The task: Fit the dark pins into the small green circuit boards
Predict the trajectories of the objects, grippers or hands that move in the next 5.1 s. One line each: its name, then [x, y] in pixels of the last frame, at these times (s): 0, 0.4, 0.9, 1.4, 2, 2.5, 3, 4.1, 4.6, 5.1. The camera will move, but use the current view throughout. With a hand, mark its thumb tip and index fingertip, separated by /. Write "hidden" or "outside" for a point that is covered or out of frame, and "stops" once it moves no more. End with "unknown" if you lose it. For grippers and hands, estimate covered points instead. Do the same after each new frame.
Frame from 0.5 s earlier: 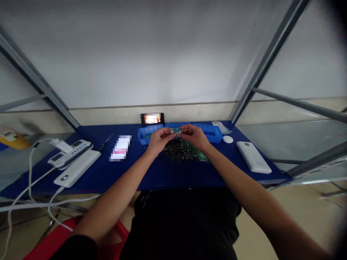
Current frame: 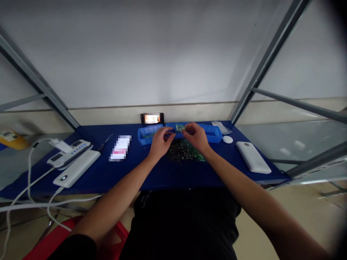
small green circuit board: [181, 129] [171, 130] [179, 128] [174, 131] [176, 132] [170, 133] [155, 126] hidden hidden hidden
left hand: [176, 135]/[174, 130] [173, 133]/[173, 128] [174, 133]/[171, 125] [172, 132]/[172, 128] [171, 135]/[174, 134] [177, 136]/[175, 133] [161, 129]/[164, 119] [184, 157]/[185, 155] [179, 143]/[182, 142] [176, 139]/[175, 133]
right hand: [182, 130]/[185, 129] [177, 137]/[176, 132] [182, 131]/[184, 129] [178, 135]/[179, 129] [182, 134]/[181, 135] [180, 135]/[180, 138] [182, 134]/[180, 135] [186, 133]/[181, 133] [186, 133]/[181, 133] [177, 136]/[178, 133]

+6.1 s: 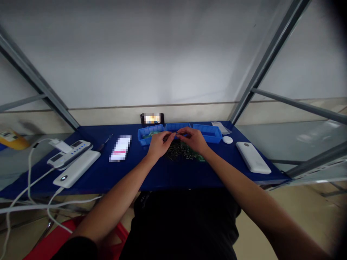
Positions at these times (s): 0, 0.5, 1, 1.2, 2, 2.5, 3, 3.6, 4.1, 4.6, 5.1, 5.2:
left hand: [175, 135]/[175, 137] [179, 138]/[179, 139] [175, 137]/[176, 135] [174, 137]/[177, 135] [177, 138]/[178, 136] [174, 138]/[176, 133] [177, 137]/[178, 137] [174, 137]/[175, 129] [172, 137]/[175, 136] [174, 137]/[177, 136] stops
right hand: [178, 136]/[177, 133] [179, 140]/[177, 138] [179, 138]/[175, 137] [179, 137]/[177, 137] [179, 138]/[176, 137] [179, 138]/[178, 136] [179, 138]/[176, 137] [179, 138]/[178, 137] [207, 126]/[206, 125] [182, 140]/[181, 140] [180, 145]/[177, 146] [181, 145]/[178, 146]

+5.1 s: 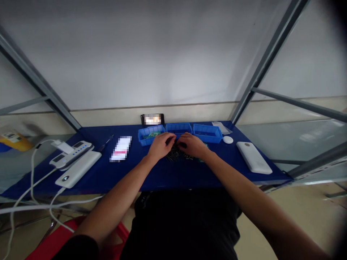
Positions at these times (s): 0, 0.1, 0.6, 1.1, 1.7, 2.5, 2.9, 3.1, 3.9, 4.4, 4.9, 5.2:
left hand: [175, 139]/[177, 138] [175, 139]/[178, 138] [176, 138]/[178, 133] [175, 136]/[178, 133] [176, 137]/[172, 134] [177, 137]/[178, 135] [174, 138]/[173, 137] [175, 138]/[173, 136] [176, 139]/[177, 138] [183, 150]/[185, 150] [183, 151]/[186, 148] [184, 151]/[187, 143]
right hand: [180, 146]/[177, 146] [181, 145]/[178, 146] [182, 137]/[180, 135] [181, 138]/[177, 138] [180, 138]/[178, 137] [179, 138]/[178, 137] [179, 138]/[177, 136] [181, 137]/[178, 137] [186, 132]/[181, 130] stops

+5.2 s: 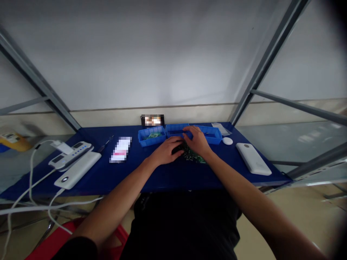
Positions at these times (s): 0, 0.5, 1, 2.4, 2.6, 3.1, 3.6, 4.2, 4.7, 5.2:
left hand: [184, 152]/[186, 144] [176, 139]/[180, 134] [177, 139]/[172, 129] [176, 137]/[174, 135] [176, 137]/[175, 135] [174, 136]/[175, 134] [176, 137]/[174, 132] [173, 138]/[175, 136] [178, 139]/[179, 135] [175, 136]/[175, 134]
right hand: [185, 134]/[183, 131] [180, 138]/[180, 130] [179, 138]/[180, 133] [179, 136]/[181, 129] [179, 138]/[181, 134] [180, 136]/[179, 133] [179, 138]/[181, 133] [182, 137]/[180, 136] [184, 136]/[179, 135] [180, 136]/[182, 129]

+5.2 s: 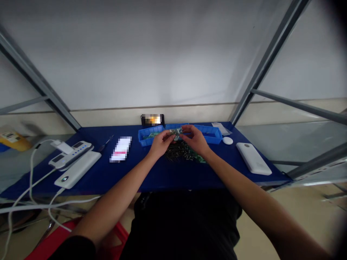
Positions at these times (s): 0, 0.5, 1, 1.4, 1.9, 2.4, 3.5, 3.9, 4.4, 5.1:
small green circuit board: [177, 133] [178, 133] [173, 133] [175, 133] [165, 125] [159, 127] hidden hidden hidden hidden
left hand: [176, 136]/[176, 133] [174, 138]/[177, 138] [178, 141]/[177, 137] [178, 138]/[177, 138] [166, 130]/[162, 126] [157, 131]/[160, 126] [176, 143]/[178, 144] [176, 143]/[179, 145] [176, 143]/[179, 143] [178, 140]/[181, 140]
right hand: [181, 135]/[182, 128] [185, 135]/[182, 135] [183, 136]/[180, 139] [180, 136]/[180, 129] [185, 130]/[186, 126] [184, 131]/[185, 127] [185, 143]/[180, 143] [185, 144]/[179, 144] [185, 142]/[179, 141] [181, 140]/[179, 139]

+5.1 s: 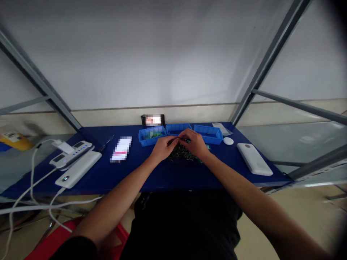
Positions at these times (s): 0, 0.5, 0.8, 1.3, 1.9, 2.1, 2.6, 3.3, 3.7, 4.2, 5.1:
left hand: [179, 140]/[182, 140] [177, 141]/[180, 139] [175, 141]/[178, 136] [177, 139]/[179, 140] [175, 141]/[178, 136] [176, 138]/[176, 132] [177, 140]/[179, 138] stops

